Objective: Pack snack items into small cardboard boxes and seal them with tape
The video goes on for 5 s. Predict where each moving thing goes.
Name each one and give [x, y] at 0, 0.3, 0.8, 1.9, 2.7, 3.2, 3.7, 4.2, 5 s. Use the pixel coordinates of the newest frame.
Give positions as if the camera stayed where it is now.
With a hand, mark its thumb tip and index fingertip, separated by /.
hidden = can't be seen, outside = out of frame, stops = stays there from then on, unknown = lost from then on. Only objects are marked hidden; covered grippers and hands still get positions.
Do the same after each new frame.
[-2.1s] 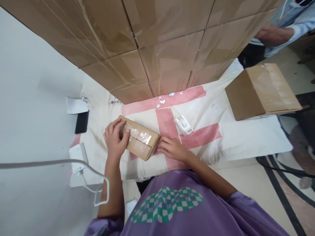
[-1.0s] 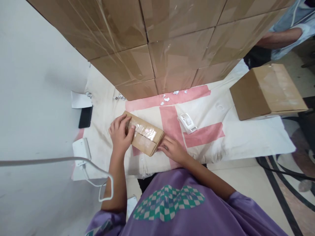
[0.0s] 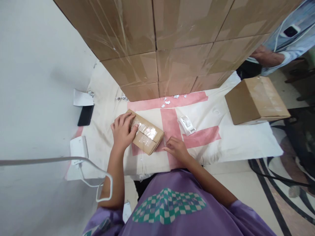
small taped cardboard box: [145, 132] [146, 131] [147, 131] [152, 130] [152, 130] [284, 165] [264, 139] [260, 120] [260, 120]
left hand: [136, 124]/[134, 116] [136, 124]/[134, 116] [135, 125]/[133, 116] [135, 124]/[135, 117] [124, 128]/[127, 121] [139, 126]/[139, 125] [140, 126]/[140, 125] [140, 125]/[141, 123] [125, 102]/[126, 101]
right hand: [161, 148]/[166, 148] [160, 151]/[159, 142] [158, 157]/[157, 148] [159, 151]/[159, 149] [157, 157]/[169, 132] [267, 183]/outside [257, 156]/[308, 158] [266, 138]/outside [106, 79]/[106, 70]

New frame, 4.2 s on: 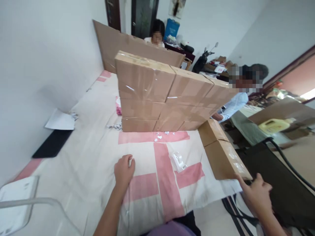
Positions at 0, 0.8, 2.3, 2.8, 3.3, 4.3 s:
small cardboard box with tabbed flaps: hidden [123, 93] hidden [74, 74] [158, 145] [156, 159]
pink and white soft packet: [119, 106] hidden hidden [32, 97] [138, 178] [154, 192]
left hand: [132, 160]/[132, 158] [118, 132]/[119, 131] [116, 132]/[119, 131] [113, 129]/[114, 130] [116, 131]/[114, 131] [127, 172]/[126, 172]
right hand: [234, 174]/[254, 166] [104, 107]/[108, 100] unknown

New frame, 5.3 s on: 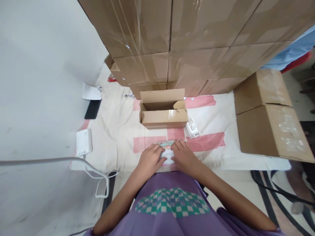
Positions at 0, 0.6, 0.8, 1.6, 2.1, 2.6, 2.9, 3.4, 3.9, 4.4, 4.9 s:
small cardboard box with tabbed flaps: [163, 111] [163, 111] [163, 111] [163, 111] [163, 111] [163, 111] [163, 111] [164, 111] [164, 118] [166, 136] [164, 137]
pink and white soft packet: [167, 152] [169, 155] [169, 155] [169, 154] [169, 153] [167, 151] [163, 152] [174, 156] [237, 124] [162, 122] [154, 130]
left hand: [165, 157]/[164, 153] [168, 168]/[165, 168] [168, 167]/[165, 167] [166, 157]/[164, 158] [170, 160]/[171, 156] [163, 156]/[163, 152] [150, 143]/[149, 139] [169, 122]/[170, 111] [164, 134]/[168, 134] [167, 157]/[173, 155] [166, 158]/[171, 157]
right hand: [173, 156]/[172, 150] [176, 164]/[175, 163] [176, 164]/[175, 162] [177, 154]/[177, 149] [176, 155]/[175, 146] [171, 164]/[166, 151] [171, 160]/[165, 149] [188, 168]/[185, 152] [249, 135]/[230, 113] [165, 130]/[173, 118] [165, 138]/[161, 130]

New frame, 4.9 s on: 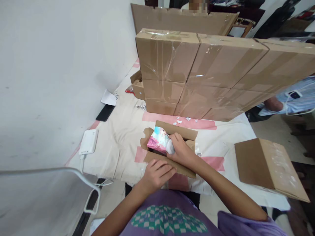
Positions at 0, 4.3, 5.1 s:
pink and white soft packet: [161, 142] [166, 148] [170, 149]
right hand: [170, 151]/[168, 143] [171, 160]/[170, 142] [177, 154]/[176, 150]

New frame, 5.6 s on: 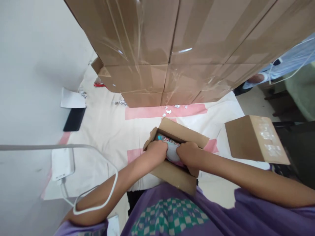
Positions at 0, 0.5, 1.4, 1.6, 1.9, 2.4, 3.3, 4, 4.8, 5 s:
small cardboard box with tabbed flaps: [174, 156] [174, 156] [174, 157] [174, 156] [175, 160] [172, 163] [167, 159] [166, 152] stops
pink and white soft packet: [172, 150] [172, 151] [176, 153] [177, 154] [179, 157] [179, 160] [170, 154] [170, 154] hidden hidden
left hand: [161, 149]/[162, 151] [167, 147]/[164, 149] [172, 146]/[164, 146] [175, 150]/[172, 144] [177, 160]/[178, 148] [177, 161]/[176, 152] [138, 163]/[144, 153] [140, 161]/[132, 143] [149, 162]/[151, 155] [156, 170]/[158, 156]

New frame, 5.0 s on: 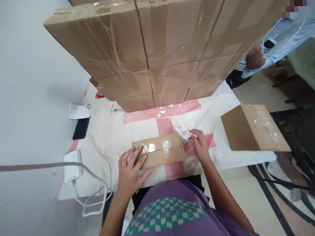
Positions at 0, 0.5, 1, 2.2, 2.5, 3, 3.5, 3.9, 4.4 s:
small cardboard box with tabbed flaps: [159, 151] [150, 137] [148, 144] stops
left hand: [150, 166]/[149, 152] [152, 152]/[148, 140] [193, 149]/[197, 141] [190, 143]/[186, 131] [190, 143]/[186, 131] [191, 144]/[187, 131] [192, 144]/[187, 132] stops
right hand: [191, 136]/[187, 134] [186, 135]/[187, 140] [181, 135]/[182, 135] [191, 146]/[191, 152] [192, 147]/[193, 153] [192, 147]/[196, 152] [193, 149]/[197, 155] stops

